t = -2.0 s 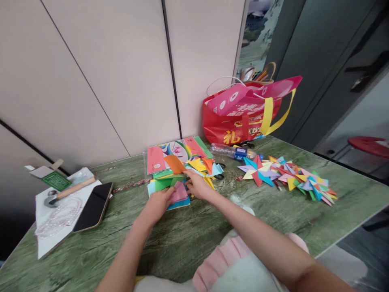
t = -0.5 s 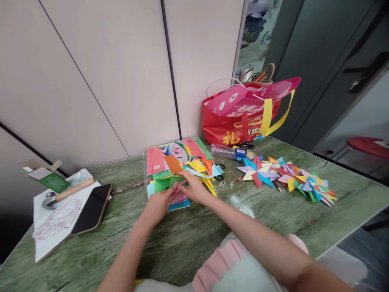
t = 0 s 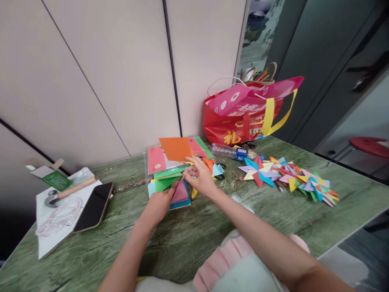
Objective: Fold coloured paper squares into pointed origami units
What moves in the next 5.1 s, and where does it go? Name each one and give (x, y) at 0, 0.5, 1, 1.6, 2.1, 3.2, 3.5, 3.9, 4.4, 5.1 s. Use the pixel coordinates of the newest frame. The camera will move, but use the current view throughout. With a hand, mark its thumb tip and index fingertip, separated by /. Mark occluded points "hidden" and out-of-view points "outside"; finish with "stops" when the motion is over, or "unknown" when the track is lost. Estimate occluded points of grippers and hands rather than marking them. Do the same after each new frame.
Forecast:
orange paper square: (176, 148) (191, 135) (164, 171) (168, 184) (173, 195) (171, 196) (172, 199) stops
pink paper square: (180, 191) (174, 169) (173, 189) hidden hidden (169, 189) stops
bunch of green paper sheets: (165, 183) (161, 186) (155, 191) stops
right hand: (186, 173)/(184, 159) (190, 166)/(194, 152) (181, 188)/(175, 179) (183, 189)/(177, 178) (178, 208)/(172, 196) (176, 199)/(173, 185) (177, 196)/(174, 188) stops

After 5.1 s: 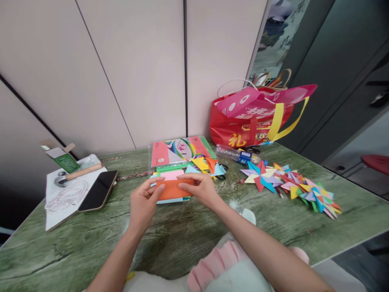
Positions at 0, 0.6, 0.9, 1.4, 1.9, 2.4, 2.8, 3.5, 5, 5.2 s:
orange paper square: (174, 189) (174, 189) (174, 189) (175, 190) (175, 190) (177, 197) (177, 197) (176, 192) stops
left hand: (166, 186)/(164, 178) (166, 186)/(164, 178) (166, 186)/(164, 180) (166, 187)/(165, 181) (169, 187)/(167, 177) (173, 191)/(176, 188) (172, 192)/(176, 187) (169, 190)/(172, 185) (164, 186)/(167, 182) (166, 187)/(170, 184)
right hand: (179, 186)/(177, 179) (179, 186)/(177, 179) (179, 186)/(178, 178) (180, 184)/(179, 180) (180, 184)/(180, 184) (177, 189)/(176, 188) (177, 188)/(178, 186) (177, 202)/(176, 184) (180, 192)/(184, 187) (180, 187)/(181, 180)

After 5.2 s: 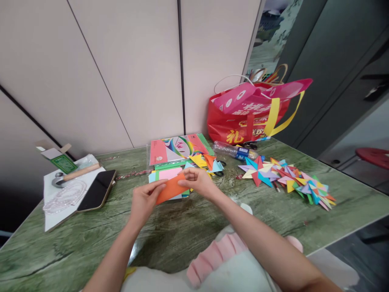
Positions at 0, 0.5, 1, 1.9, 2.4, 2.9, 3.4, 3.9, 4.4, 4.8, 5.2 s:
orange paper square: (172, 187) (172, 194) (173, 193) (175, 185) (175, 185) (176, 185) (176, 185) (175, 182) (174, 181) (169, 177) (166, 177)
left hand: (164, 185)/(168, 181) (168, 189)/(171, 185) (171, 187)/(167, 176) (174, 190)/(173, 187) (173, 187)/(174, 185) (172, 186)/(174, 183) (174, 189)/(176, 186) (175, 189)/(176, 187) (175, 190)/(175, 184) (172, 187)/(172, 183) (168, 185)/(167, 181)
right hand: (178, 184)/(179, 178) (177, 189)/(175, 180) (179, 191)/(174, 191) (181, 184)/(177, 183) (182, 183)/(178, 181) (182, 183)/(178, 182) (183, 184)/(178, 183) (178, 188)/(176, 172) (178, 188)/(178, 166) (184, 181)/(184, 161) (189, 175)/(189, 159)

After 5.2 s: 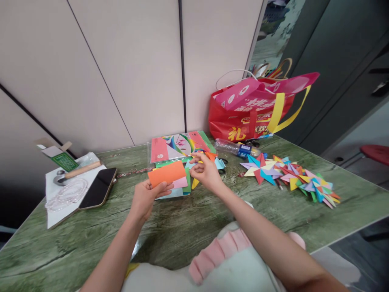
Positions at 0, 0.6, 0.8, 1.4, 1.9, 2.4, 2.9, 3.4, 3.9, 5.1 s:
orange paper square: (167, 174) (173, 180) (176, 177) (178, 176) (179, 177) (175, 184) (172, 186) (177, 182) (169, 180) (173, 175)
left hand: (169, 183)/(168, 179) (175, 188)/(168, 179) (171, 185)/(163, 180) (164, 178)/(167, 181) (164, 178)/(168, 181) (163, 177)/(163, 185) (157, 176)/(159, 182) (166, 179)/(169, 173) (169, 181)/(170, 182) (174, 184)/(177, 178)
right hand: (190, 172)/(190, 156) (177, 188)/(177, 172) (180, 185)/(180, 172) (181, 183)/(183, 179) (181, 183)/(181, 179) (178, 191)/(178, 179) (178, 183)/(177, 178) (180, 180)/(180, 176) (175, 188)/(175, 179) (175, 185)/(179, 175)

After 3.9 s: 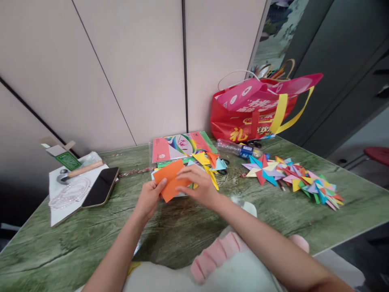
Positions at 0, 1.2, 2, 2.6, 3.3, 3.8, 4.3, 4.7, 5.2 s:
orange paper square: (171, 180) (175, 174) (180, 183) (181, 183) (182, 185) (174, 174) (179, 173) (173, 170) (174, 179)
left hand: (171, 180)/(173, 181) (176, 184)/(179, 177) (177, 187)/(179, 178) (177, 187)/(179, 180) (179, 193)/(184, 189) (175, 182)/(177, 178) (178, 181)/(180, 179) (174, 179)/(175, 175) (174, 184)/(174, 183)
right hand: (177, 187)/(177, 179) (177, 185)/(182, 174) (178, 187)/(185, 165) (179, 188)/(182, 170) (181, 192)/(180, 175) (177, 185)/(193, 160) (178, 185)/(188, 161) (182, 181)/(191, 159) (195, 171)/(193, 157)

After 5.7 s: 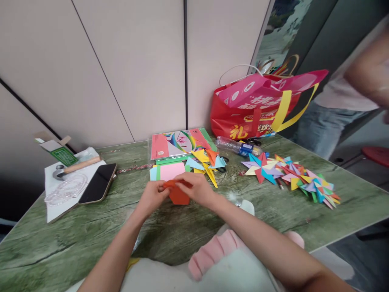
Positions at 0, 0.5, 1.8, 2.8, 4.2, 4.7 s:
orange paper square: (178, 193) (173, 194) (177, 199) (177, 203) (177, 207) (158, 189)
left hand: (175, 189)/(175, 191) (172, 180)/(173, 181) (178, 187)/(177, 187) (181, 193)/(178, 193) (175, 184)/(173, 189) (152, 172)/(151, 175)
right hand: (178, 184)/(172, 182) (179, 184)/(173, 180) (176, 187)/(180, 179) (176, 182)/(176, 184) (175, 188)/(178, 190) (181, 178)/(182, 180)

